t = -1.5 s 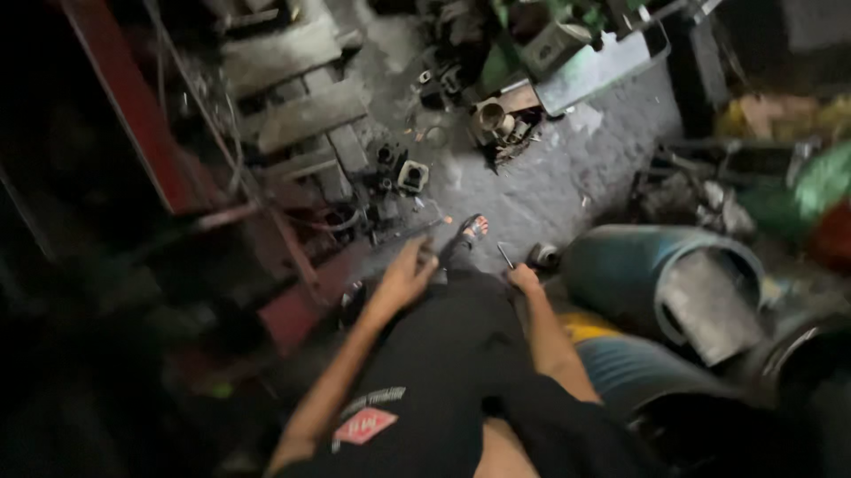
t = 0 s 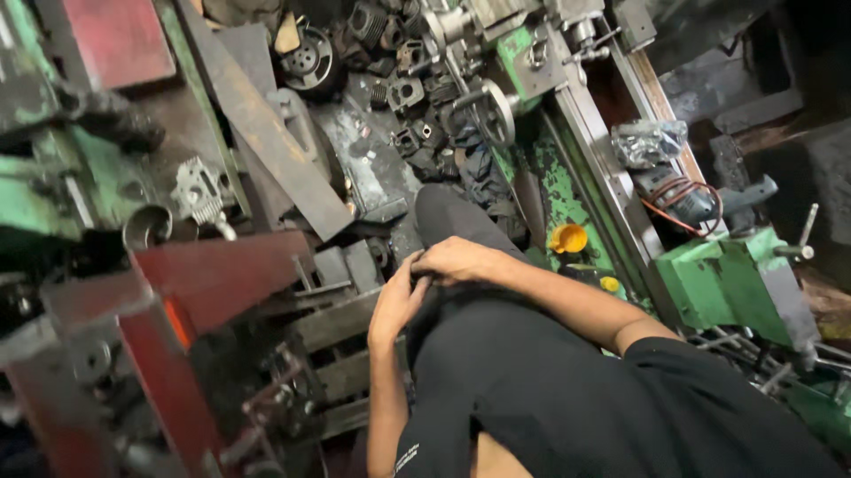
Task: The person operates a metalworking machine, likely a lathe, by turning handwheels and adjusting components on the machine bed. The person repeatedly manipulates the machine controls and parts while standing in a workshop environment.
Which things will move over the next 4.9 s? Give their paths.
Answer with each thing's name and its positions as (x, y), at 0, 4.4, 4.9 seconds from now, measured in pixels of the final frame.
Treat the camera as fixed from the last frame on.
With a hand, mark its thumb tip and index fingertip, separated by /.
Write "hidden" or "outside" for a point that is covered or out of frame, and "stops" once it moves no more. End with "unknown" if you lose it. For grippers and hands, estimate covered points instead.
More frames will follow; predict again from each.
left hand: (428, 276)/(420, 250) outside outside

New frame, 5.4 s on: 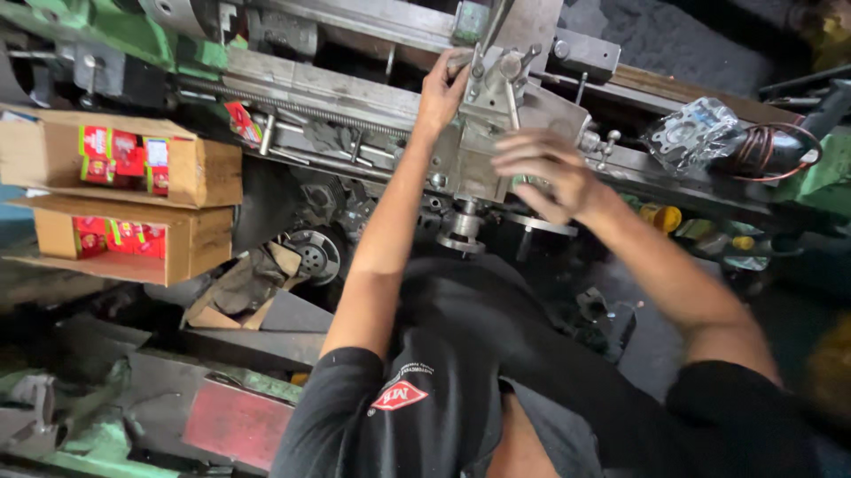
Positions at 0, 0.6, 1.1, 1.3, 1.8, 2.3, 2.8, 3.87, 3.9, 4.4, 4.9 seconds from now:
long steel clamping lever: (513, 117) (507, 114) (507, 105) (505, 106) (502, 100) (510, 107) (567, 91) (552, 113) (552, 113) (532, 106) (513, 122)
left hand: (478, 55)/(476, 35) (479, 56)/(477, 39) (479, 56)/(475, 35) (478, 58)/(474, 36) (544, 164)/(539, 157) (570, 194)/(539, 196) (536, 162)/(523, 154) (476, 85)/(465, 59) (476, 86)/(465, 60) (476, 92)/(465, 64) (472, 94)/(462, 69)
right hand: (526, 182)/(513, 174) (489, 199)/(472, 195) (477, 191)/(475, 184) (461, 191)/(471, 185) (581, 179)/(584, 177) (565, 155)/(572, 149) (496, 124)/(563, 51) (483, 103)/(541, 34) (488, 114)/(542, 39) (550, 170)/(541, 145) (543, 203)/(524, 195)

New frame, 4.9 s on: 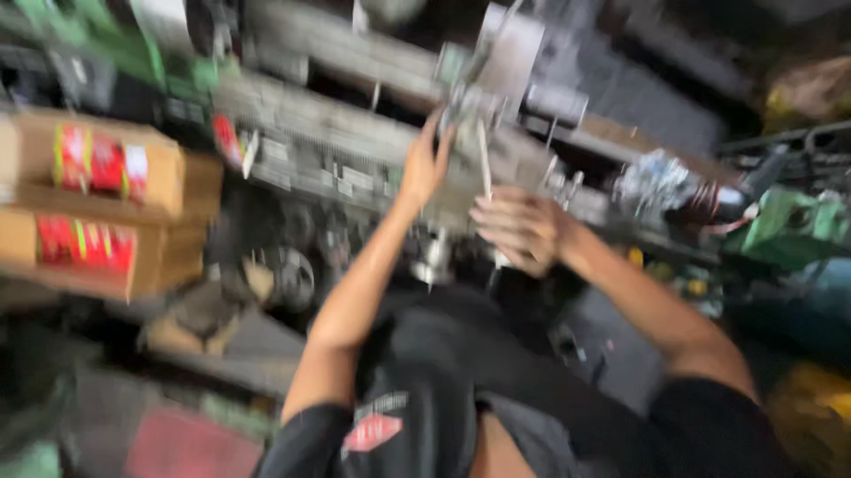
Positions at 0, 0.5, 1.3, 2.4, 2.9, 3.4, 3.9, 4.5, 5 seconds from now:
T-handle socket wrench: (487, 46) (487, 46) (487, 46) (487, 46) (487, 46) (505, 42) (499, 41) stops
long steel clamping lever: (484, 161) (476, 161) (473, 150) (460, 168) stops
left hand: (449, 132)/(442, 108) (444, 133)/(439, 108) (444, 135)/(439, 111) (448, 125)/(442, 100) (422, 109)/(422, 92) (535, 20)/(478, 22) (544, 54)/(478, 32) (536, 69)/(483, 30) (527, 54)/outside
right hand: (509, 237)/(491, 228) (489, 237)/(465, 230) (456, 234)/(442, 224) (493, 219)/(476, 213) (476, 163)/(469, 158) (484, 49)/(498, 34) (499, 50)/(506, 30) (489, 49)/(500, 30) (483, 70)/(502, 10)

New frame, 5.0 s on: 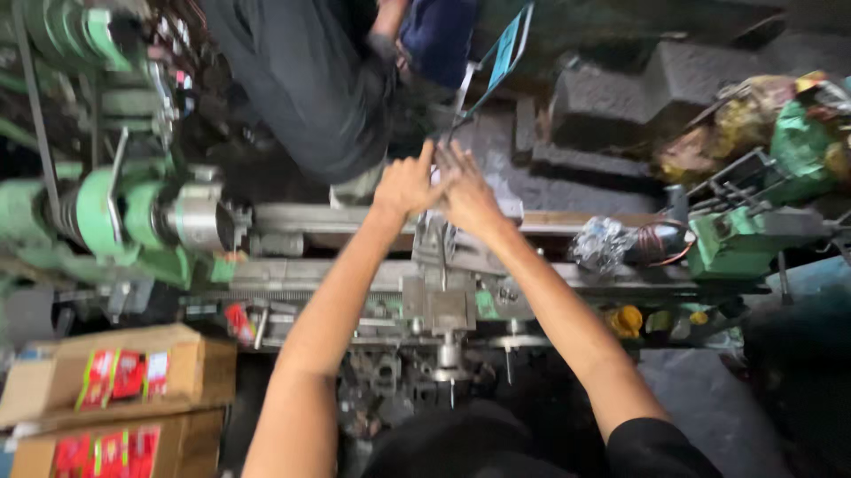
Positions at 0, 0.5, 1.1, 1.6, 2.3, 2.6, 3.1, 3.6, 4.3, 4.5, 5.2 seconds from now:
small steel handwheel with dial: (449, 373) (449, 373) (449, 373) (449, 373) (447, 378) (442, 375) (428, 378) (413, 374) (387, 374) (384, 375) (364, 376)
large steel handwheel: (519, 341) (519, 341) (519, 341) (519, 341) (516, 352) (510, 349) (501, 352) (488, 346) (471, 345) (467, 343) (457, 341)
T-handle socket wrench: (436, 173) (374, 255) (313, 336) (338, 319) hidden hidden hidden hidden hidden hidden hidden
left hand: (461, 176)/(429, 142) (387, 205)/(394, 212) (324, 342)/(319, 325) (366, 346)/(360, 345) (468, 396)/(468, 379) (446, 392)/(448, 366) (443, 394)/(438, 382) (432, 383)/(429, 384) (419, 382)/(410, 365) (415, 383)/(410, 367) (406, 374)/(409, 377)
right hand: (435, 196)/(434, 157) (525, 276)/(525, 262) (520, 335)/(515, 332) (531, 353)/(536, 342) (472, 343)/(474, 355) (502, 361)/(524, 366) (479, 361)/(499, 369) (446, 356)/(457, 360) (462, 354)/(476, 358) (435, 354)/(448, 358) (422, 357)/(425, 364)

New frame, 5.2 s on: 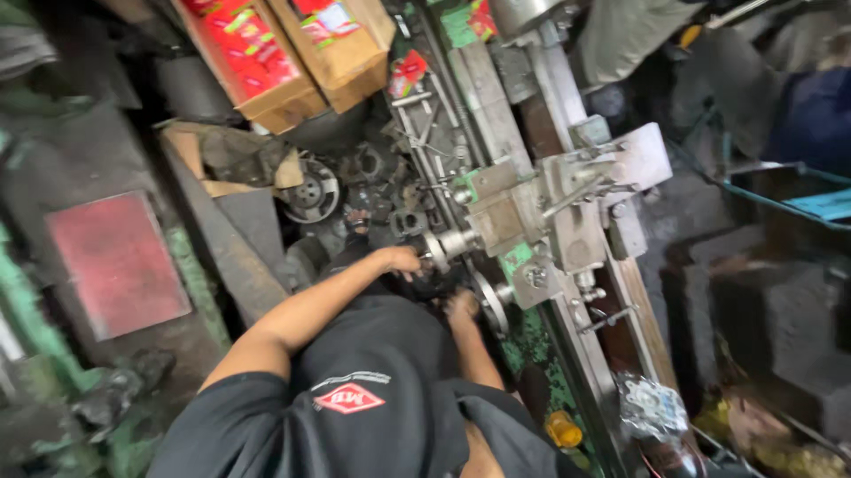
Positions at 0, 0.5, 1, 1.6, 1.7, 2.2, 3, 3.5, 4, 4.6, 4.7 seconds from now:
small steel handwheel with dial: (437, 251) (431, 240) (429, 226) (426, 210) (425, 196) (425, 196) (425, 196) (425, 196) (425, 196) (406, 200) (407, 199)
large steel handwheel: (489, 300) (485, 295) (484, 290) (476, 277) (474, 277) (468, 267) (465, 265) (468, 260) stops
round steel lathe chuck: (529, 13) (529, 13) (529, 13) (529, 13) (529, 13) (529, 13) (529, 13) outside outside outside outside
left hand: (441, 269)/(437, 269) (438, 259)/(434, 258) (425, 243)/(425, 230) (408, 223)/(414, 217) (400, 206)/(402, 202) outside (412, 155)/(411, 140) (546, 41)/outside (553, 15)/outside (398, 199)/(384, 188) (402, 206)/(381, 182)
right hand: (460, 274)/(455, 280) (453, 253)/(445, 252) (449, 250)/(452, 264) (447, 235)/(446, 241) (449, 245)/(444, 247) (446, 223)/(441, 227) (455, 260)/(452, 271) (463, 251)/(455, 255) (464, 250)/(459, 252) (479, 275)/(470, 282) (485, 273)/(487, 283)

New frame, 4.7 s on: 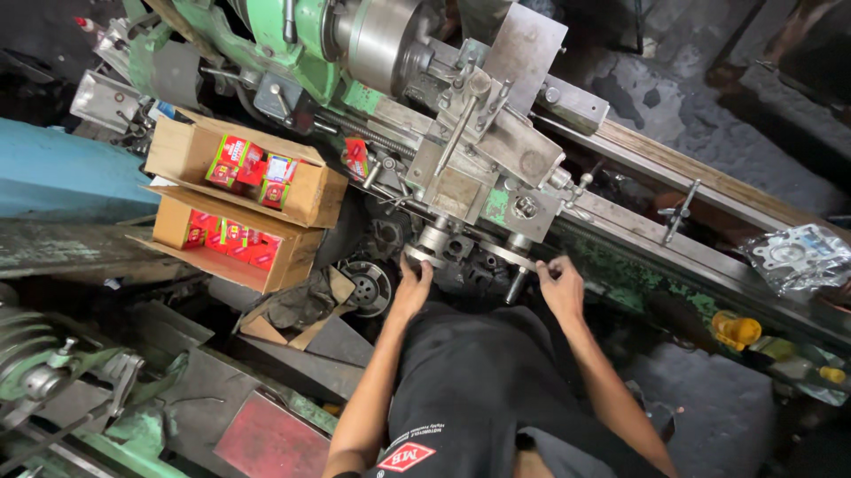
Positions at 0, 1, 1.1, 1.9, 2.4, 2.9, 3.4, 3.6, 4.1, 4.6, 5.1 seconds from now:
left hand: (429, 259)/(402, 250) (427, 251)/(408, 235) (428, 253)/(410, 239) (451, 272)/(399, 239) (447, 270)/(395, 239) (448, 269)/(397, 243) (402, 249)/(439, 259) (430, 265)/(406, 254) (443, 267)/(395, 246) stops
right hand: (537, 257)/(547, 262) (486, 251)/(506, 250) (480, 245)/(500, 244) (455, 240)/(450, 243) (468, 241)/(466, 250) (527, 272)/(525, 250) (511, 272)/(521, 259) (496, 267)/(515, 263) (476, 257)/(498, 261) (494, 266)/(507, 261) (485, 263)/(500, 263)

